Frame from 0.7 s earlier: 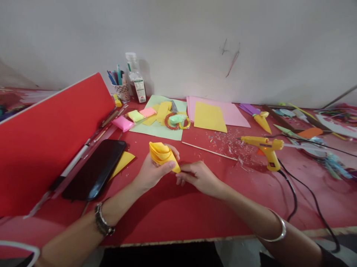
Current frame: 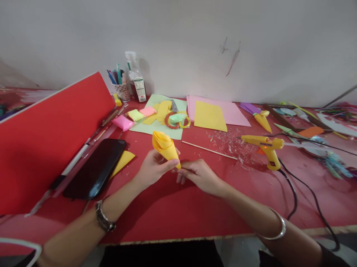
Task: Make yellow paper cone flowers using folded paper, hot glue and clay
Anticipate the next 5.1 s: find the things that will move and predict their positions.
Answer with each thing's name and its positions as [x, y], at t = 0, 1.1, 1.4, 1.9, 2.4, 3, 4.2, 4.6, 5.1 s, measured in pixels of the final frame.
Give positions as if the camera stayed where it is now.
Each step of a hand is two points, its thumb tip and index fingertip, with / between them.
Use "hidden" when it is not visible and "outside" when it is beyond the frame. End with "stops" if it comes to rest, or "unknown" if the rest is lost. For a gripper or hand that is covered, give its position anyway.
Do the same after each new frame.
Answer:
yellow paper cone flower: [166, 148] [160, 145] [158, 149] [157, 150] [152, 150] [172, 165] [179, 176] [176, 168] [173, 162]
left hand: [183, 161]/[178, 157] [176, 152]/[174, 151] [163, 149]/[167, 143] [166, 150]/[167, 132] [161, 144]/[163, 128] [180, 169]/[178, 141] [185, 176]/[186, 159] [185, 173]/[184, 156] [182, 168]/[180, 152]
right hand: [176, 171]/[176, 182] [179, 166]/[170, 172] [178, 167]/[172, 176] [175, 172]/[175, 179] [177, 174]/[170, 178] [174, 182]/[173, 176] [179, 176]/[177, 165] [185, 169]/[178, 160] [184, 173]/[173, 157]

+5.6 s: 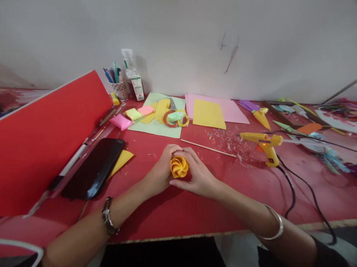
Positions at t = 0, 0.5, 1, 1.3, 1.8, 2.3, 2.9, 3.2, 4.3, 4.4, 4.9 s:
yellow paper cone flower: [179, 167] [184, 169] [185, 170] [182, 177] [185, 178] [188, 173] [185, 177] [186, 176] [196, 144] stops
left hand: [184, 169]/[184, 152] [183, 168]/[185, 162] [185, 173]/[187, 167] [177, 170]/[181, 167] [178, 170]/[183, 167] [182, 173]/[183, 174] [179, 169]/[184, 167] [181, 168]/[185, 168] [183, 169]/[177, 181] stops
right hand: [171, 182]/[170, 157] [176, 177]/[174, 160] [175, 179]/[172, 161] [174, 184]/[169, 166] [172, 188]/[167, 168] [174, 184]/[170, 164] [175, 184]/[169, 167] [176, 184]/[170, 167] [182, 155]/[176, 158] [182, 156]/[177, 158] [180, 157]/[175, 158]

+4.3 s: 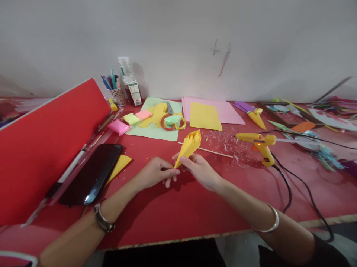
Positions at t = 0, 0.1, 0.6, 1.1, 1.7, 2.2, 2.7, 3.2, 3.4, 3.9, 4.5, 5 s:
yellow paper cone flower: [189, 147] [189, 146] [188, 147] [188, 148] [183, 147] [179, 159] stops
green clay packet: [173, 120] [173, 120] [173, 120] [173, 120] [173, 120] [173, 120] [175, 120] [178, 147] [177, 154] [176, 155] [179, 157] [158, 145]
left hand: [180, 172]/[174, 184] [180, 171]/[175, 184] [180, 172]/[175, 184] [179, 171]/[175, 184] [161, 142]/[166, 155] [174, 124]/[171, 114] [175, 123]/[174, 119] [182, 146]/[178, 140] [180, 154]/[176, 147] [176, 158]/[178, 151] [178, 157]/[179, 152] [160, 145]/[159, 139]
right hand: [179, 158]/[173, 161] [178, 158]/[174, 161] [177, 160]/[172, 161] [178, 159]/[173, 161] [188, 156]/[189, 155] [193, 158]/[190, 157] [196, 155]/[190, 156] [190, 153]/[183, 147] [186, 159]/[178, 155] [181, 159]/[180, 157] [186, 154]/[187, 157] [188, 150]/[189, 156]

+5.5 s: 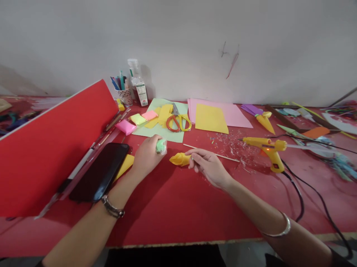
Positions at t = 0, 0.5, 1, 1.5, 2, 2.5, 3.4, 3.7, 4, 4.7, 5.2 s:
left hand: [164, 147]/[162, 142] [168, 147]/[164, 144] [162, 148]/[160, 142] [167, 153]/[164, 135] [182, 155]/[183, 160] [182, 156]/[174, 163] [173, 146]/[162, 162] [173, 146]/[176, 148] [163, 135]/[158, 154] [159, 131]/[154, 150] [160, 137]/[162, 136]
right hand: [191, 154]/[186, 157] [187, 162]/[182, 159] [188, 158]/[179, 157] [191, 154]/[180, 152] [181, 158]/[172, 158] [180, 158]/[178, 160] [196, 148]/[198, 154] [195, 149]/[194, 151] [190, 158]/[193, 162] [190, 159]/[191, 160] [187, 172]/[188, 174]

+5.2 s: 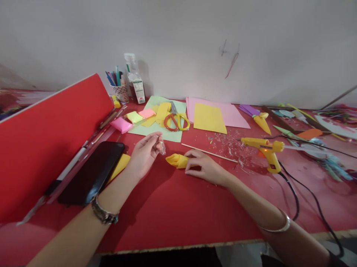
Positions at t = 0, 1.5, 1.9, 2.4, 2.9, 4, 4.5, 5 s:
yellow paper cone flower: [178, 161] [181, 154] [183, 156] [187, 158] [187, 158] [187, 157] [186, 157] [186, 153]
small green clay ball: hidden hidden [197, 150] [195, 154] hidden [192, 150] [192, 147] [187, 141]
left hand: [158, 136]/[160, 135] [184, 157]/[185, 154] [186, 159]/[187, 155] [190, 163]/[190, 159] [189, 164]/[189, 158] [190, 163]/[191, 156] [188, 157]/[192, 158] [185, 152]/[190, 154]
right hand: [185, 172]/[187, 175] [195, 154]/[195, 150] [198, 151]/[196, 150] [195, 155]/[196, 153] [194, 154]/[195, 152] [200, 148]/[196, 145] [191, 158]/[190, 161] [194, 156]/[187, 156]

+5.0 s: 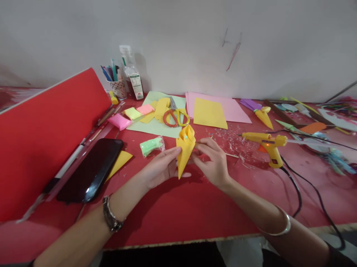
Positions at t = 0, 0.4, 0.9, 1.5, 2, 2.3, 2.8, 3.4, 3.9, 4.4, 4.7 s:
yellow paper cone flower: [185, 148] [185, 147] [177, 150] [178, 154] [178, 154] [178, 154] [178, 155] [178, 155] [180, 156] stops
small green clay ball: [187, 136] [188, 135] [184, 143] [185, 145] [185, 145] [185, 146] [185, 145] [185, 146] [188, 148] stops
small green clay ball: hidden hidden [198, 144] [196, 147] [194, 146] [195, 144] [193, 144] [194, 145] [193, 148] stops
left hand: [184, 148]/[189, 149] [186, 149]/[189, 151] [186, 161]/[183, 157] [188, 156]/[183, 161] [188, 155]/[184, 159] [188, 156]/[186, 158] [188, 156]/[185, 159] [189, 156]/[186, 158] [191, 158]/[188, 160] [195, 160]/[188, 161] [195, 161]/[190, 161]
right hand: [193, 152]/[187, 151] [190, 153]/[187, 154] [197, 146]/[199, 145] [196, 148]/[197, 148] [193, 148]/[197, 148] [195, 146]/[194, 142] [194, 147]/[193, 142] [194, 147]/[192, 143] [193, 149]/[193, 146] stops

